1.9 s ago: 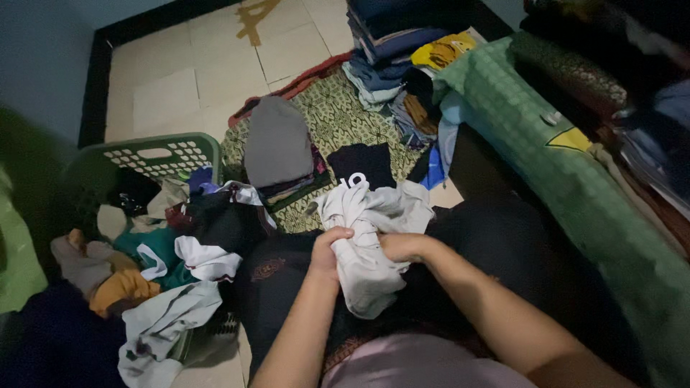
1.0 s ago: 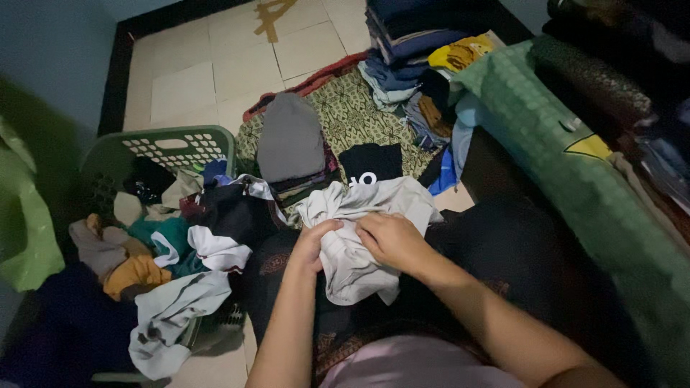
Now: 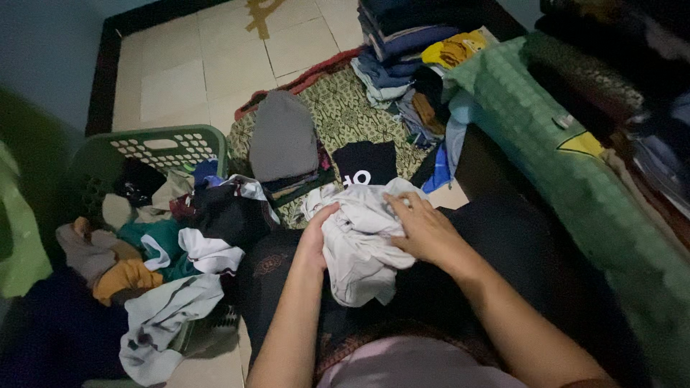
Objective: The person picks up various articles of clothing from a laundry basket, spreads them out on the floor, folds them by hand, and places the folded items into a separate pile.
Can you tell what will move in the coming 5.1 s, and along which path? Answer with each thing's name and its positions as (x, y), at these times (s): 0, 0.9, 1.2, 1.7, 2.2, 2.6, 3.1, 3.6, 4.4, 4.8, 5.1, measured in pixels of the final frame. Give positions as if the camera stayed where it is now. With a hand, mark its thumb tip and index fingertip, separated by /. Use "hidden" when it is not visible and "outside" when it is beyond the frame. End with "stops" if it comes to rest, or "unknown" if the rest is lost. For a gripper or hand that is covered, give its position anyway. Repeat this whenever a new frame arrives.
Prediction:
light grey trousers: (363, 235) (391, 237) (366, 229) (368, 218) (385, 215) (426, 190) (394, 202) (385, 145) (385, 232) (383, 221) (377, 219)
left hand: (337, 205)/(356, 204) (401, 265)/(404, 250) (343, 207)/(351, 205) (284, 193)/(288, 192) (355, 167)/(383, 170) (413, 250)/(398, 218) (243, 165)/(237, 148) (218, 49)/(234, 55) (310, 350)/(295, 330) (372, 246)/(352, 241) (359, 232)/(355, 223)
right hand: (389, 245)/(383, 195) (365, 228)/(357, 224) (372, 238)/(361, 234) (523, 139)/(571, 102) (367, 225)/(387, 157) (446, 150)/(464, 118) (580, 105)/(581, 80) (595, 28)/outside (480, 328)/(462, 292) (429, 270)/(454, 277) (435, 248)/(434, 241)

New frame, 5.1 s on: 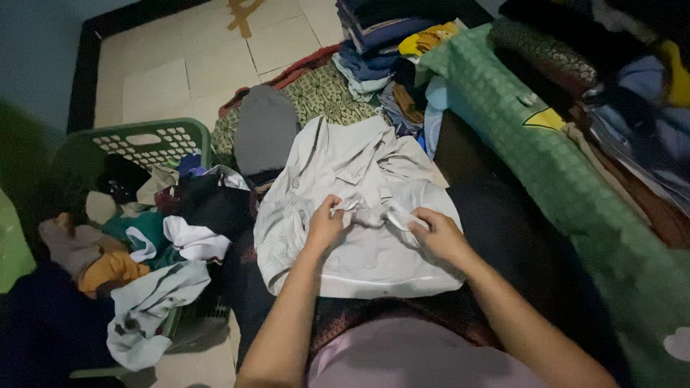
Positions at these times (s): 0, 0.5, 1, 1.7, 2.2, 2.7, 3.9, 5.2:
left hand: (342, 214)/(339, 206) (358, 238)/(364, 228) (357, 235)/(361, 230) (360, 241)/(363, 231) (365, 240)/(365, 234) (364, 242)/(369, 233) (366, 235)/(365, 229) (257, 280)/(269, 259)
right hand: (413, 225)/(412, 219) (397, 224)/(399, 215) (389, 242)/(379, 231) (388, 243)/(380, 234) (389, 241)/(381, 233) (387, 241)/(383, 232) (392, 244)/(384, 231) (462, 260)/(447, 241)

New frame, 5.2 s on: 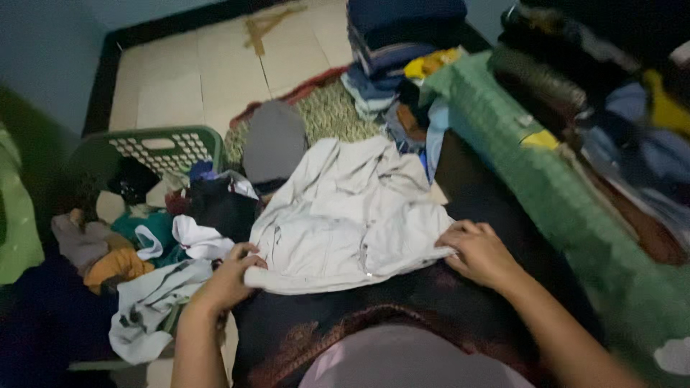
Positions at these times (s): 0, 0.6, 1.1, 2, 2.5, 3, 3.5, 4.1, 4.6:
light grey trousers: (350, 213) (365, 144) (351, 174) (345, 176) (354, 183) (347, 146) (324, 156) (308, 163) (281, 175)
left hand: (251, 285)/(264, 265) (289, 230)/(284, 221) (236, 158)/(227, 150) (232, 141)/(240, 124) (242, 151)/(252, 145) (342, 93)/(348, 76) (340, 115)/(325, 88) (285, 133)/(270, 119) (199, 180)/(192, 177)
right hand: (449, 269)/(435, 250) (450, 192)/(449, 187) (466, 137)/(469, 129) (452, 145)/(457, 133) (464, 126)/(454, 115) (355, 98)/(364, 87) (349, 128)/(376, 105) (345, 187)/(354, 165) (372, 136)/(375, 123)

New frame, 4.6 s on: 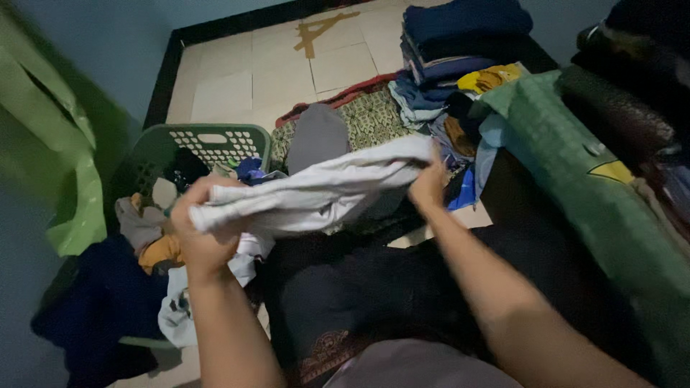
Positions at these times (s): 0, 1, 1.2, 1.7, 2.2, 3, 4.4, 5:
light grey trousers: (323, 192) (293, 197) (284, 237) (288, 198) (273, 234) (270, 228) (268, 204) (244, 249)
left hand: (248, 201)/(241, 195) (64, 301)/(61, 288) (104, 337)/(100, 334) (89, 287)/(77, 293) (99, 327)/(85, 336) (127, 277)/(92, 262) (4, 314)/outside (350, 276)/(348, 228)
right hand: (417, 154)/(421, 140) (446, 193)/(444, 184) (423, 235)/(424, 231) (450, 145)/(451, 131) (417, 231)/(415, 227) (307, 268)/(282, 261) (415, 209)/(410, 198) (426, 233)/(425, 226)

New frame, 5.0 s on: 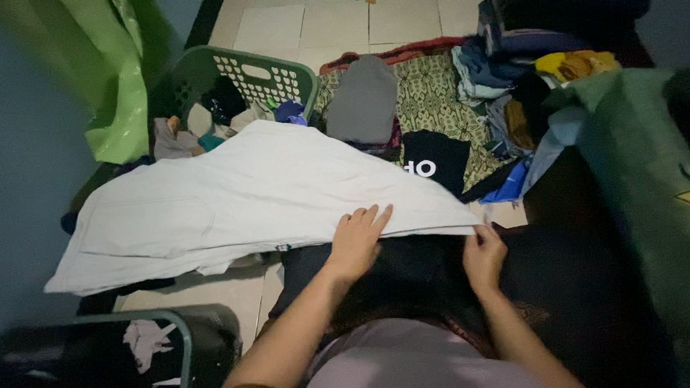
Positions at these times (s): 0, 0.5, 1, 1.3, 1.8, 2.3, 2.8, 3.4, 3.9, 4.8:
light grey trousers: (280, 199) (322, 212) (256, 221) (271, 222) (585, 85) (543, 145) (489, 191) (458, 233) (455, 235) (584, 139)
left hand: (385, 255)/(396, 207) (410, 253)/(419, 230) (376, 263)/(367, 238) (387, 241)/(383, 214) outside (482, 45)/(472, 28) (421, 135)/(424, 122) (402, 219)/(387, 186) (387, 200)/(399, 194) outside
right hand: (471, 230)/(472, 223) (437, 128)/(450, 104) (373, 192)/(369, 168) (406, 180)/(385, 183) outside (648, 60)/(663, 33) (556, 144)/(562, 137) (506, 210)/(495, 212) (529, 226)/(491, 223) outside

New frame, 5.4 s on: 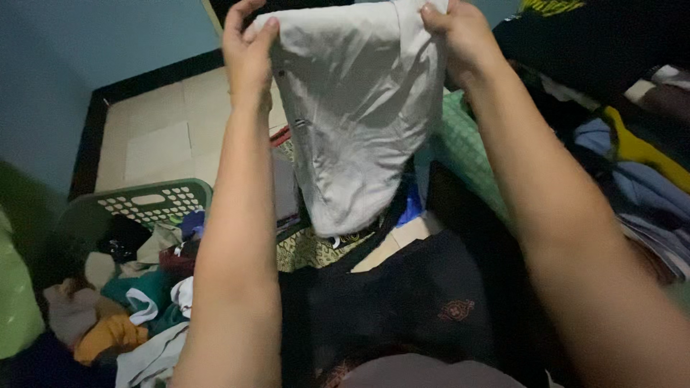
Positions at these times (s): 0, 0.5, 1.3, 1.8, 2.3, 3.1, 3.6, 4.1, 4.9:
light grey trousers: (358, 108) (365, 214) (358, 214) (343, 145) (340, 217) (347, 206) (352, 210) (364, 194) (359, 230)
left hand: (276, 27)/(261, 3) (335, 265)/(344, 263) (313, 268)/(322, 256) (282, 130)/(285, 117) (290, 270)/(299, 266) (322, 221)/(301, 214) (324, 234)/(308, 239) (321, 227)/(338, 215) (308, 221)/(319, 225)
right hand: (425, 13)/(414, 13) (411, 235)/(397, 228) (396, 272)/(398, 250) (401, 115)/(389, 101) (402, 263)/(387, 257) (351, 217)/(358, 192) (329, 254)/(336, 245) (359, 210)/(358, 205) (396, 224)/(391, 209)

